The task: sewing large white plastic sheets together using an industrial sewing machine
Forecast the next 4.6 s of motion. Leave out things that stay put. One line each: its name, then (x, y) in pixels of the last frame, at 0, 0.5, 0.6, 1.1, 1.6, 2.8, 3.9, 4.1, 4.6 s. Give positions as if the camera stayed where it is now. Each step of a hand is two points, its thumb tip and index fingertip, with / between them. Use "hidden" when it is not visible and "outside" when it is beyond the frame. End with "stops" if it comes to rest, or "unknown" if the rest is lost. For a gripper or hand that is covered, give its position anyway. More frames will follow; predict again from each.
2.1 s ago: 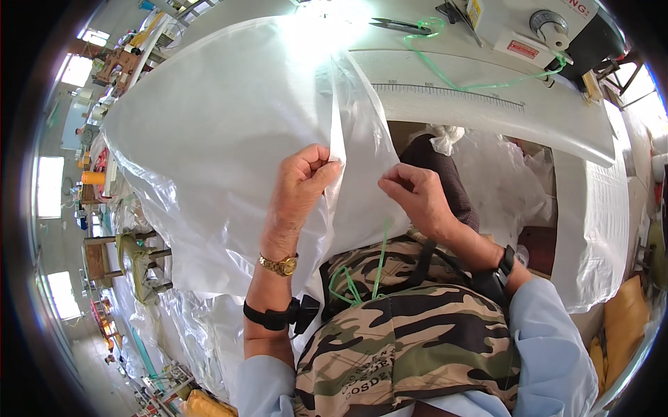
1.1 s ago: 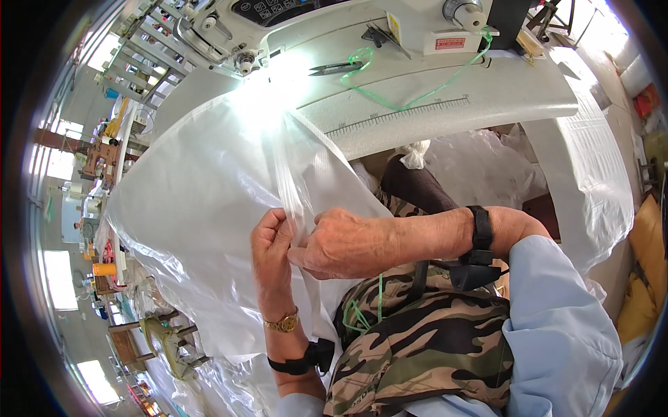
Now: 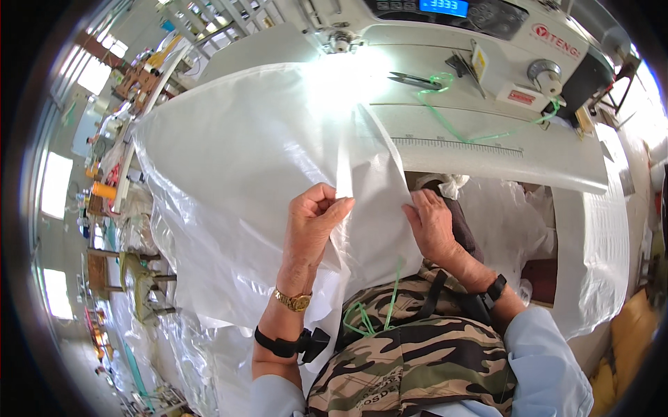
large white plastic sheet: (266, 172) (251, 182) (252, 183) (243, 165) (227, 136) (242, 181) (253, 174) (260, 172) (257, 169)
left hand: (349, 199)/(342, 206) (355, 201)/(348, 208) (352, 201)/(354, 205) (311, 194)/(308, 201) (281, 195)/(280, 196) (310, 218)/(305, 192) (305, 206)/(306, 185) (354, 212)/(358, 189) (352, 216)/(354, 192)
right hand: (404, 208)/(411, 198) (362, 243)/(375, 235) (357, 257)/(366, 249) (344, 207)/(353, 195) (255, 238)/(246, 229) (329, 109)/(330, 106) (335, 97)/(337, 93) (342, 92)/(349, 81) (347, 108)/(357, 89)

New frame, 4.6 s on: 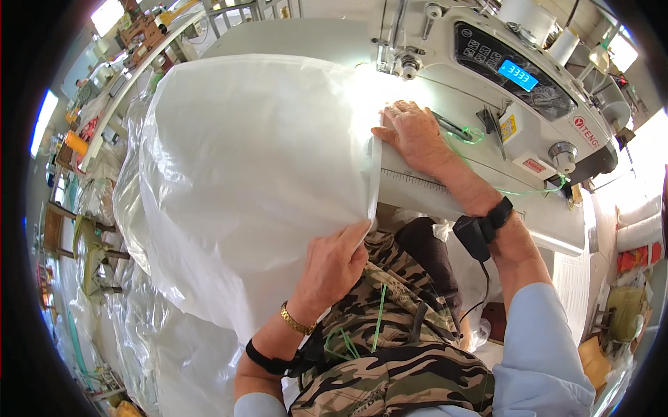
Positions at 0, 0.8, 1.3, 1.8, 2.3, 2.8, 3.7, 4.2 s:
large white plastic sheet: (261, 172) (264, 157) (252, 147) (255, 179) (259, 190) (292, 198) (303, 219) (297, 238)
left hand: (361, 248)/(368, 224) (351, 184)/(353, 176) (358, 117)/(357, 115) (292, 146)/(288, 127) (296, 141)/(292, 122) (293, 132)/(288, 115) (305, 272)/(299, 259) (178, 159)/(171, 159)
right hand: (374, 131)/(386, 114) (373, 128)/(381, 115) (368, 128)/(370, 121) (373, 117)/(374, 102) (346, 223)/(360, 221) (328, 240)/(317, 253) (357, 237)/(359, 224) (363, 140)/(356, 117)

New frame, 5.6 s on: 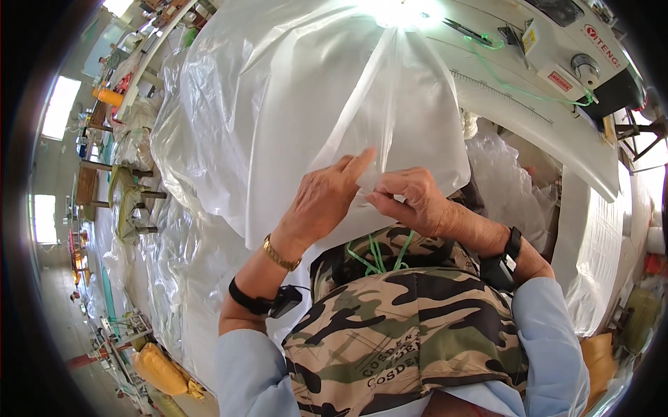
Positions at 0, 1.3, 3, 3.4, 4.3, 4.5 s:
large white plastic sheet: (324, 130) (280, 177) stops
thin translucent plastic film: (360, 146) (151, 261) (225, 106) (238, 160) (167, 161) (201, 170)
left hand: (351, 182)/(365, 160) (81, 317)/(68, 306) (96, 248)/(94, 239) (226, 236)/(197, 187) (57, 292)/(62, 295) (91, 296)/(92, 290)
right hand: (372, 199)/(389, 201) (241, 181)/(214, 144) outside/(489, 13) outside outside outside

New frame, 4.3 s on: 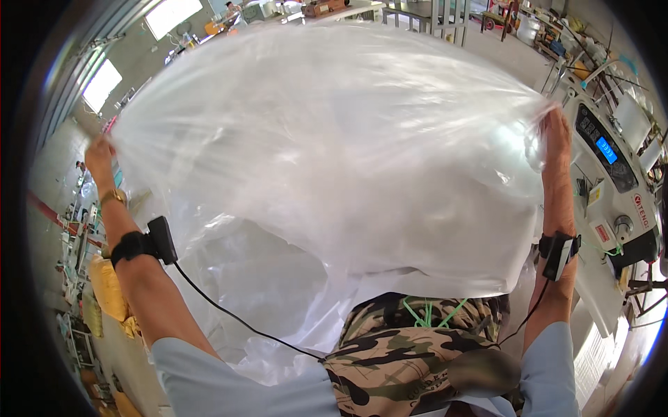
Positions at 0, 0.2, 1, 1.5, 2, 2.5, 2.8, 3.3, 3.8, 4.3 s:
large white plastic sheet: (428, 219) (428, 219) (428, 219) (428, 219) (424, 187) (440, 182) (442, 176) (474, 185) (437, 193) (438, 199)
thin translucent plastic film: (329, 141) (340, 167) (373, 203) (338, 225) (337, 260) (395, 242) (395, 242) (409, 233) (448, 234) (412, 231)
left hand: (104, 139)/(107, 146) (130, 173)/(134, 171) (219, 247)/(220, 242) (252, 315)/(254, 310) (279, 311)/(290, 306) (392, 176)/(396, 157) (404, 177)/(396, 165) (447, 149)/(430, 138) (430, 254)/(426, 238) (376, 162)/(380, 148)
right hand: (553, 105)/(540, 108) (559, 122)/(546, 120) (489, 185)/(474, 183) (403, 218)/(402, 193) (406, 267)/(412, 259) (405, 253)/(408, 232) (460, 218)/(461, 222) (454, 230)/(432, 225) (424, 253)/(417, 235) (443, 264)/(437, 255)

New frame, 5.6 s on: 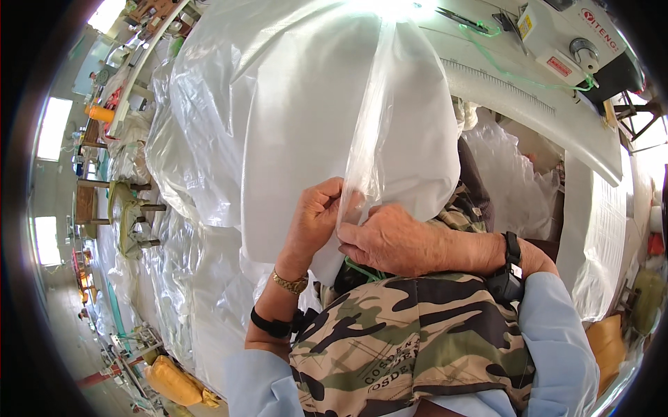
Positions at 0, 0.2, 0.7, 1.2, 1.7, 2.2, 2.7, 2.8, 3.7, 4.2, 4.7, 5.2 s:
large white plastic sheet: (308, 141) (308, 140) (304, 140) (300, 149) (302, 126) (292, 109) (282, 111) (283, 114) (245, 53) (269, 95) (276, 105) (273, 98)
thin translucent plastic film: (363, 167) (358, 167) (354, 155) (349, 167) (344, 164) hidden hidden hidden hidden hidden hidden hidden
left hand: (354, 195)/(355, 201) (345, 187)/(351, 190) (341, 170)/(342, 189) (329, 165)/(336, 172) (333, 166)/(335, 172) (365, 176)/(363, 177) (364, 174)/(359, 173) (360, 176)/(361, 171) (268, 100)/(254, 105) (324, 186)/(327, 180) (322, 184)/(320, 162) (322, 164)/(316, 155)
right hand: (347, 252)/(357, 240) (343, 254)/(351, 241) (349, 232)/(358, 220) (361, 172)/(363, 186) (395, 141)/(401, 122) (413, 175)/(421, 174) (367, 218)/(382, 217) (363, 222)/(378, 220) (189, 152)/(173, 143) (360, 88)/(358, 78) (371, 52)/(373, 47) (376, 46)/(378, 41)

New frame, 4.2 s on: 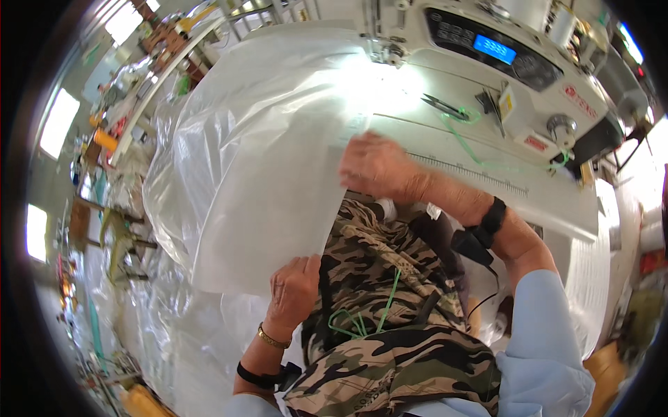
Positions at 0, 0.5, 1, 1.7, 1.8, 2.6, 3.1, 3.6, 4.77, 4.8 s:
large white plastic sheet: (266, 177) (272, 188) (269, 181) (285, 174) (288, 165) (282, 135) (267, 136) (268, 169) (306, 194) (309, 192)
left hand: (313, 269)/(316, 264) (311, 270)/(310, 251) (311, 253)/(306, 245) (350, 270)/(357, 253) (364, 265)/(373, 253) (341, 194)/(340, 195) (362, 123)/(356, 126) (284, 136)/(286, 128) (308, 160)/(301, 133) (319, 170)/(311, 137)
right hand: (347, 183)/(346, 173) (359, 144)/(361, 140) (364, 139)/(365, 133) (362, 110)/(370, 98) (367, 112)/(377, 101) (359, 138)/(375, 106) (369, 123)/(375, 112) (370, 114)/(372, 108) (401, 267)/(407, 254) (400, 260)/(411, 248)

